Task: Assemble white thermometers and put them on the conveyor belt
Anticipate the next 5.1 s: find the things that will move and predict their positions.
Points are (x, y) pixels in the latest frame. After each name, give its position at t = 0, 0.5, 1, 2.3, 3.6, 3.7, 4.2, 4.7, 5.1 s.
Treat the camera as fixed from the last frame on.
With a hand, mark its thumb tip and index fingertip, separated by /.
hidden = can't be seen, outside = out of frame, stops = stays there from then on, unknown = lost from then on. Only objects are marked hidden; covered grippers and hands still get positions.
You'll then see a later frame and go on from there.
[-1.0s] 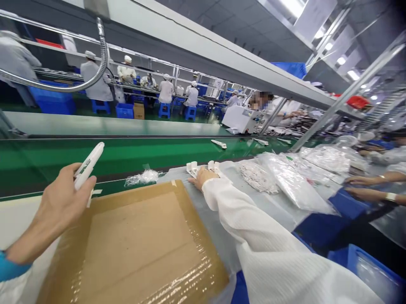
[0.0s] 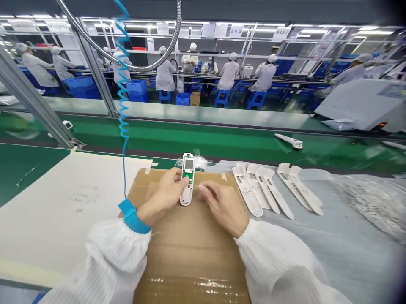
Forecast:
white thermometer: (187, 179) (205, 177) (169, 163) (188, 164) (196, 178) (198, 180) (166, 169) (146, 139) (146, 139)
white plastic thermometer cover: (247, 191) (247, 191) (247, 191) (212, 164) (186, 168) (187, 169) hidden hidden hidden
left hand: (192, 178)/(190, 178) (183, 177)/(193, 173) (159, 159)/(162, 160) (171, 159)/(176, 157) (193, 173)/(191, 160) (193, 173)/(193, 161) (170, 158)/(167, 159) (170, 156)/(166, 154) (175, 169)/(175, 170)
right hand: (199, 186)/(198, 194) (200, 171)/(202, 171) (200, 159)/(201, 162) (218, 147)/(222, 148) (193, 158)/(186, 159) (191, 159)/(185, 160) (204, 159)/(200, 161) (201, 162)/(201, 164) (207, 144)/(209, 145)

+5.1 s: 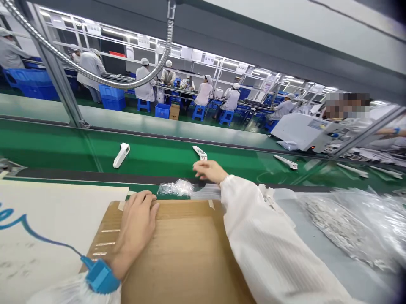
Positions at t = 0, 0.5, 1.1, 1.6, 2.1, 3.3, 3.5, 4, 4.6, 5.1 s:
white thermometer: (200, 153) (181, 155) (182, 209) (184, 211) (182, 217) (142, 193) (140, 197) (152, 194) (175, 204) (179, 214)
white plastic thermometer cover: (237, 214) (237, 214) (237, 214) (237, 214) (237, 214) (237, 214) (237, 214) (176, 210) (178, 202) (180, 211)
left hand: (157, 202)/(157, 201) (152, 198)/(153, 190) (182, 218)/(186, 209) (183, 220)/(185, 206) (176, 219)/(184, 209) (161, 203)/(158, 190) (165, 207)/(164, 191) (160, 196)/(168, 194) (177, 214)/(179, 195) (181, 225)/(174, 210)
right hand: (193, 168)/(195, 168) (191, 151)/(190, 148) (186, 216)/(185, 193) (188, 220)/(187, 192) (177, 226)/(179, 200) (212, 189)/(206, 183) (228, 192)/(228, 191) (188, 195)/(187, 193) (185, 198)/(183, 189) (198, 188)/(185, 199)

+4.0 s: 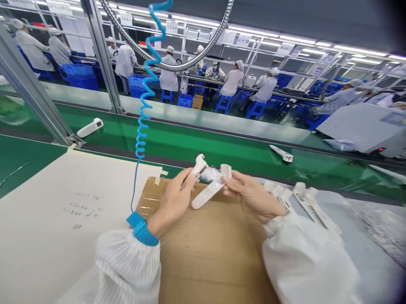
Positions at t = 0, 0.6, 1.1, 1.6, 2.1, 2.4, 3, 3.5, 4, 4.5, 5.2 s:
white thermometer: (196, 169) (222, 180) (229, 190) (236, 186) (208, 178) (162, 134) (113, 125) stops
left hand: (197, 175)/(201, 175) (211, 194)/(212, 178) (213, 204)/(205, 191) (218, 196)/(217, 181) (190, 168)/(189, 175) (160, 147)/(161, 144) (183, 172)/(182, 170) stops
right hand: (224, 178)/(221, 176) (221, 180)/(215, 173) (234, 173)/(220, 181) (224, 178)/(209, 179) (217, 181)/(210, 177) (217, 183)/(211, 179) (216, 184)/(211, 180) (213, 185)/(210, 181) stops

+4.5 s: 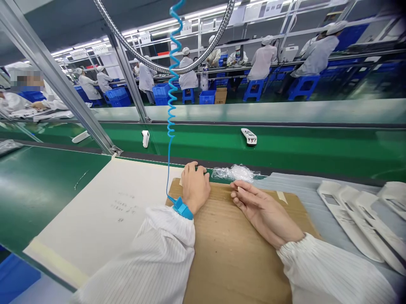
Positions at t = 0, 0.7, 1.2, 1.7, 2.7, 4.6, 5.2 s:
white thermometer: (249, 137) (249, 137) (249, 137) (249, 137) (212, 187) (210, 172) (239, 179)
white plastic thermometer cover: (348, 221) (348, 221) (348, 221) (348, 221) (348, 221) (319, 192) (236, 179)
left hand: (206, 174)/(206, 171) (206, 173)/(206, 172) (202, 169)/(200, 165) unknown
right hand: (238, 188)/(234, 183) (237, 188)/(233, 183) (241, 188)/(236, 184) (246, 186)/(238, 184) (246, 184)/(242, 181) (322, 170)/(317, 178) (246, 180)/(241, 170)

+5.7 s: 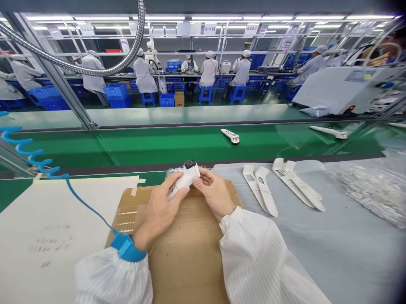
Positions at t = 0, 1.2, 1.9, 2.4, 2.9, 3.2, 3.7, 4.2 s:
white thermometer: (185, 178) (165, 191) (115, 150) stops
white thermometer: (230, 135) (230, 135) (230, 135) (230, 135) (196, 135) (201, 134) (194, 161) (174, 186)
white plastic thermometer cover: (185, 180) (183, 189) hidden hidden hidden hidden hidden hidden
left hand: (187, 186)/(185, 174) (189, 192)/(181, 179) (134, 163)/(129, 156) (145, 166)/(144, 169) (191, 141)/(187, 136) (200, 143)/(198, 142) (175, 154)/(170, 151) (184, 193)/(186, 198)
right hand: (192, 176)/(191, 168) (191, 173)/(185, 176) (186, 182)/(187, 179) (186, 182)/(186, 182) (188, 182)/(188, 181) (189, 186)/(190, 182) (197, 171)/(195, 174) (189, 182)/(188, 182)

